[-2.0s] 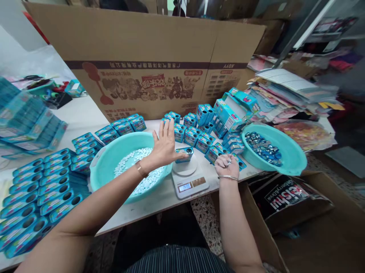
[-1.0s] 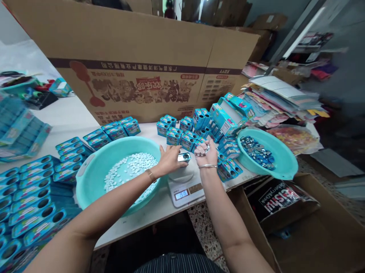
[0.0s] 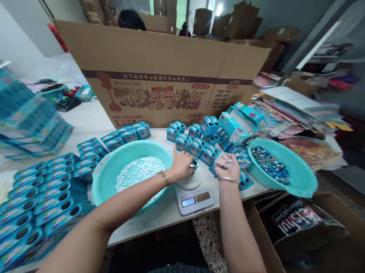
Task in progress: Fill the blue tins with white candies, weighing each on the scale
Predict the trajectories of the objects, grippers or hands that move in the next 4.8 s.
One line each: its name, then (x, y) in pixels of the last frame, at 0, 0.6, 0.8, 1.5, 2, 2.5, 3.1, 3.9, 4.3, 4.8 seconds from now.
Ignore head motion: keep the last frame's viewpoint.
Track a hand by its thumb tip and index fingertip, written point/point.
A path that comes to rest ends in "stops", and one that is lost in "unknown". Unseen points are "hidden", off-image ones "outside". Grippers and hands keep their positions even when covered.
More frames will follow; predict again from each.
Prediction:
blue candy tin: (192, 164) (145, 132) (147, 133) (144, 134) stops
blue candy tin: hidden hidden hidden hidden (205, 151) (192, 172) (189, 169) (189, 169) (193, 166) (194, 164)
handful of white candies: (225, 162) (239, 181) (238, 180) (243, 189) (248, 191) (247, 200) (234, 186) (224, 180) (230, 183) (225, 175)
left hand: (194, 169)/(193, 159) (147, 133)/(147, 130) (149, 134)/(149, 126) (209, 126)/(222, 125) (204, 160)/(209, 142) (190, 180)/(199, 159) (163, 225)/(183, 202) (187, 184)/(186, 161) (192, 175)/(191, 154) (193, 167)/(193, 159)
right hand: (231, 151)/(230, 158) (241, 172)/(244, 177) (240, 172)/(243, 177) (245, 179)/(245, 184) (251, 182)/(252, 189) (251, 188)/(253, 196) (238, 176)/(238, 183) (227, 169)/(228, 175) (233, 173)/(235, 176) (229, 167)/(230, 169)

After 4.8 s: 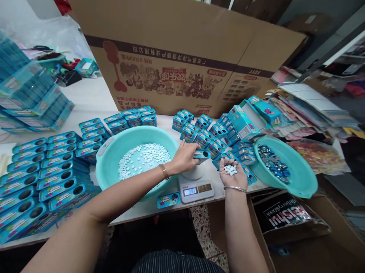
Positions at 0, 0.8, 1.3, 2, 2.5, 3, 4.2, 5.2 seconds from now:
blue candy tin: (201, 155) (143, 147) (144, 148) (161, 144) (199, 153) (202, 164) (196, 159) (201, 139)
handful of white candies: (230, 169) (149, 155) (149, 155) (167, 155) (229, 172) (235, 178) (231, 175) (216, 164)
left hand: (200, 158)/(200, 150) (131, 152)/(140, 156) (130, 151)/(137, 153) (156, 150)/(163, 140) (197, 154)/(197, 145) (197, 159)/(181, 117) (195, 164)/(195, 139) (195, 148)/(198, 136)
right hand: (236, 161)/(236, 164) (155, 146)/(153, 150) (155, 146)/(153, 148) (173, 147)/(172, 148) (234, 166)/(236, 166) (240, 172)/(243, 172) (237, 171)/(238, 170) (222, 158)/(222, 158)

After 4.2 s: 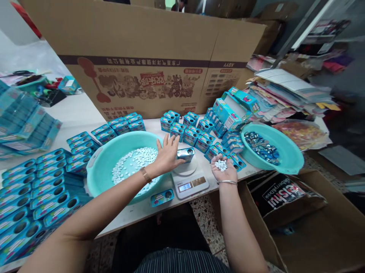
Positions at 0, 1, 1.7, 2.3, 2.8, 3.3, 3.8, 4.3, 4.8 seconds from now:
blue candy tin: (185, 155) (181, 135) (130, 149) (130, 150) (139, 143) (188, 149) (185, 157) (185, 157) (188, 153)
handful of white candies: (221, 165) (205, 157) (142, 157) (141, 157) (159, 154) (224, 163) (227, 170) (225, 165) (208, 141)
left hand: (184, 160)/(181, 137) (176, 144)/(177, 132) (122, 153)/(140, 150) (121, 156)/(139, 148) (136, 149)/(138, 136) (183, 153)/(185, 138) (178, 162)/(171, 135) (161, 169)/(154, 148) (192, 159)/(188, 142)
right hand: (226, 160)/(226, 159) (210, 150)/(209, 150) (148, 149)/(144, 151) (147, 149)/(144, 151) (164, 145)/(162, 146) (228, 156)/(229, 156) (230, 160)/(231, 163) (229, 157)/(229, 161) (214, 131)/(211, 137)

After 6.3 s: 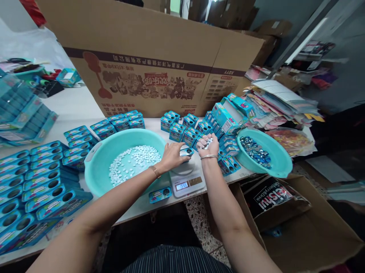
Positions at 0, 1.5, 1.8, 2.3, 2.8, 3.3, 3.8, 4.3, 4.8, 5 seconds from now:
blue candy tin: (186, 153) (145, 137) (129, 149) (141, 135) (187, 155) (186, 156) (186, 156) (188, 153) stops
handful of white candies: (206, 143) hidden (140, 158) (174, 151) (225, 167) (222, 166) (224, 165) (205, 146) (199, 144) (205, 145)
left hand: (189, 158)/(186, 144) (141, 143)/(148, 134) (121, 152)/(129, 150) (147, 141)/(144, 129) (188, 160)/(185, 149) (184, 158)/(168, 123) (190, 162)/(184, 132) (193, 161)/(190, 147) (192, 156)/(192, 150) (191, 159)/(190, 148)

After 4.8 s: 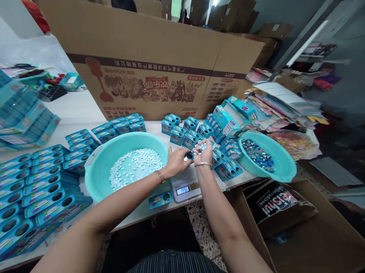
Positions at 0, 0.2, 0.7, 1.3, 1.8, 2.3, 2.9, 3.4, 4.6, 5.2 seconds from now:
blue candy tin: (188, 156) (188, 157) (184, 160) (184, 162) (186, 160) (185, 161) (183, 162) (185, 160) (128, 151) (126, 153)
handful of white candies: (200, 147) (206, 148) (221, 156) (219, 159) (219, 161) (201, 163) (231, 169) (227, 169) (171, 154) (180, 154)
left hand: (193, 160)/(192, 153) (192, 163)/(190, 152) (180, 161)/(178, 148) (176, 163)/(181, 158) (180, 156)/(182, 159) (202, 159)/(206, 158) (179, 154)/(178, 146) (186, 170)/(185, 149) (123, 157)/(131, 148) (122, 159)/(129, 150)
right hand: (208, 137)/(205, 143) (208, 140)/(210, 146) (224, 149)/(227, 153) (220, 151)/(223, 155) (221, 153)/(223, 157) (198, 151)/(201, 153) (231, 162)/(234, 165) (228, 162)/(232, 166) (173, 146)/(174, 149) (183, 147)/(184, 149)

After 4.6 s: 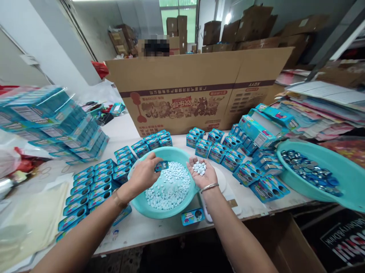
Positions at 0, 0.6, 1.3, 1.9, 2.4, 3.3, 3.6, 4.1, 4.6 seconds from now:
blue candy tin: (161, 166) (159, 168) (164, 154) (178, 139) stops
blue candy tin: (202, 149) (202, 149) (202, 149) (202, 149) (202, 149) (206, 151) (215, 174) (216, 178) (215, 175)
handful of white candies: (200, 168) (209, 169) (219, 170) (243, 178) (248, 180) (264, 190) (260, 192) (261, 186) (247, 168)
left hand: (158, 171)/(163, 163) (157, 173)/(162, 165) (168, 155)/(164, 147) (179, 139)/(177, 135) (191, 144)/(195, 131) (205, 154)/(203, 151) (217, 175)/(212, 170) (204, 178)/(194, 150) (210, 179)/(206, 158)
right hand: (201, 161)/(203, 163) (210, 161)/(212, 164) (222, 163)/(224, 164) (244, 171)/(248, 171) (250, 174)/(254, 174) (267, 183)/(273, 187) (261, 181)/(268, 187) (261, 175)/(265, 182) (250, 157)/(251, 164)

